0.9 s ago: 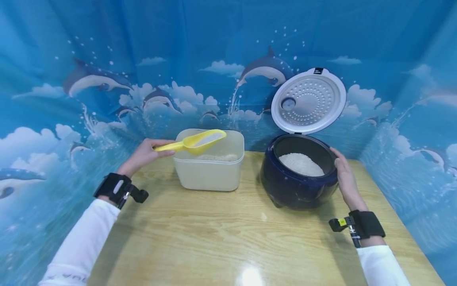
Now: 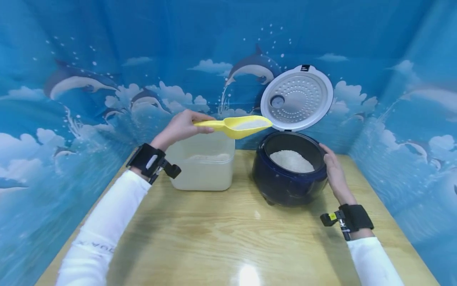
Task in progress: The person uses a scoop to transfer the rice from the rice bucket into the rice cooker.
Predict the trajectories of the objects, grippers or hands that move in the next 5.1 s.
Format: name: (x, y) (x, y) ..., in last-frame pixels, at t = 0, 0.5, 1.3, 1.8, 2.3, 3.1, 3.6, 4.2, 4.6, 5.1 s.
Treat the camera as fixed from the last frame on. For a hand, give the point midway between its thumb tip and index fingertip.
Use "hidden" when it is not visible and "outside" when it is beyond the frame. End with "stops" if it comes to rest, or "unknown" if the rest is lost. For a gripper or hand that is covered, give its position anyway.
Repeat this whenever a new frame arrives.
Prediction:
yellow plastic scoop: (236, 126) (262, 133) (276, 134) (242, 129) (185, 138) (193, 157) (205, 159) (206, 158) (203, 152) (191, 144)
left hand: (213, 126) (248, 126) (257, 127) (220, 130) (166, 137) (182, 153) (195, 158) (194, 156) (188, 149) (173, 146)

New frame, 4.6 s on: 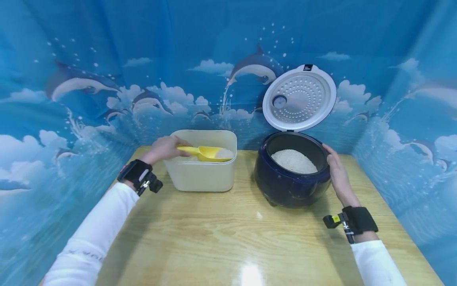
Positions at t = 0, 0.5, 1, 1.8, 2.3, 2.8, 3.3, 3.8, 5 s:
yellow plastic scoop: (205, 153) (192, 145) (186, 141) (225, 128) (269, 135) (286, 137) (286, 139) (238, 131) (181, 156)
left hand: (189, 150) (174, 147) (167, 146) (203, 130) (251, 131) (278, 125) (268, 132) (216, 132) (173, 148)

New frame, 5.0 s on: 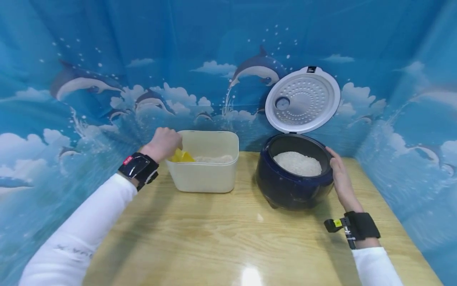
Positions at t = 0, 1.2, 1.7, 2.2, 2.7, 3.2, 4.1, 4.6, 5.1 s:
yellow plastic scoop: (183, 156) (203, 162) (201, 154) (185, 145) (184, 143) (222, 135) (269, 134) (283, 134) (276, 134)
left hand: (175, 149) (194, 159) (185, 150) (166, 147) (164, 147) (202, 136) (260, 121) (271, 124) (252, 132)

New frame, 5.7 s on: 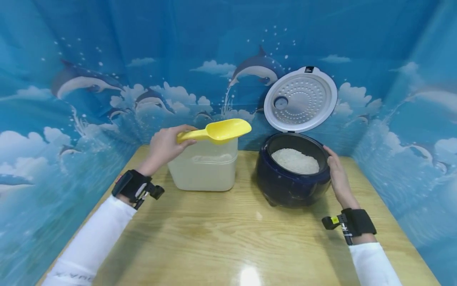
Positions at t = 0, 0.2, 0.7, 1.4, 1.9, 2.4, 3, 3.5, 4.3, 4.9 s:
yellow plastic scoop: (217, 131) (197, 131) (179, 149) (194, 155) (204, 156) (206, 158) (206, 154) (194, 147) (192, 142) (210, 139)
left hand: (195, 135) (177, 134) (169, 140) (186, 151) (195, 155) (196, 156) (194, 151) (177, 147) (173, 150) (191, 144)

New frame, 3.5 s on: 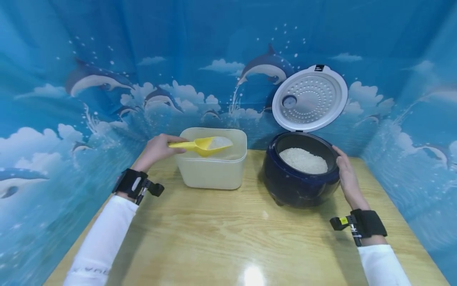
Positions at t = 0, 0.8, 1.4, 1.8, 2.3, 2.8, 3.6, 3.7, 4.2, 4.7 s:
yellow plastic scoop: (202, 145) (200, 141) (218, 137) (258, 131) (281, 136) (290, 141) (205, 136) (197, 138) (189, 153) (197, 156)
left hand: (185, 145) (182, 148) (199, 142) (237, 131) (270, 127) (275, 129) (185, 137) (179, 139) (178, 143) (191, 153)

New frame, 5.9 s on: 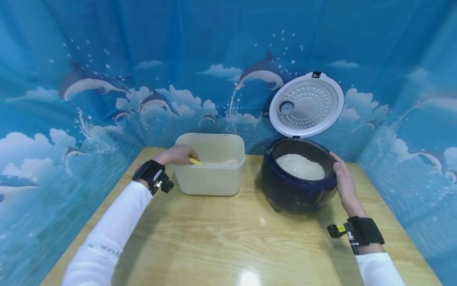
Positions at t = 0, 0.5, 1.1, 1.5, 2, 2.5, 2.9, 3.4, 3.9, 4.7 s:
yellow plastic scoop: (200, 164) (207, 158) (193, 147) (190, 148) (215, 137) (267, 136) (282, 142) (289, 140) (242, 135) (185, 153)
left hand: (196, 163) (190, 155) (172, 151) (169, 154) (192, 142) (247, 130) (278, 127) (267, 132) (218, 138) (174, 146)

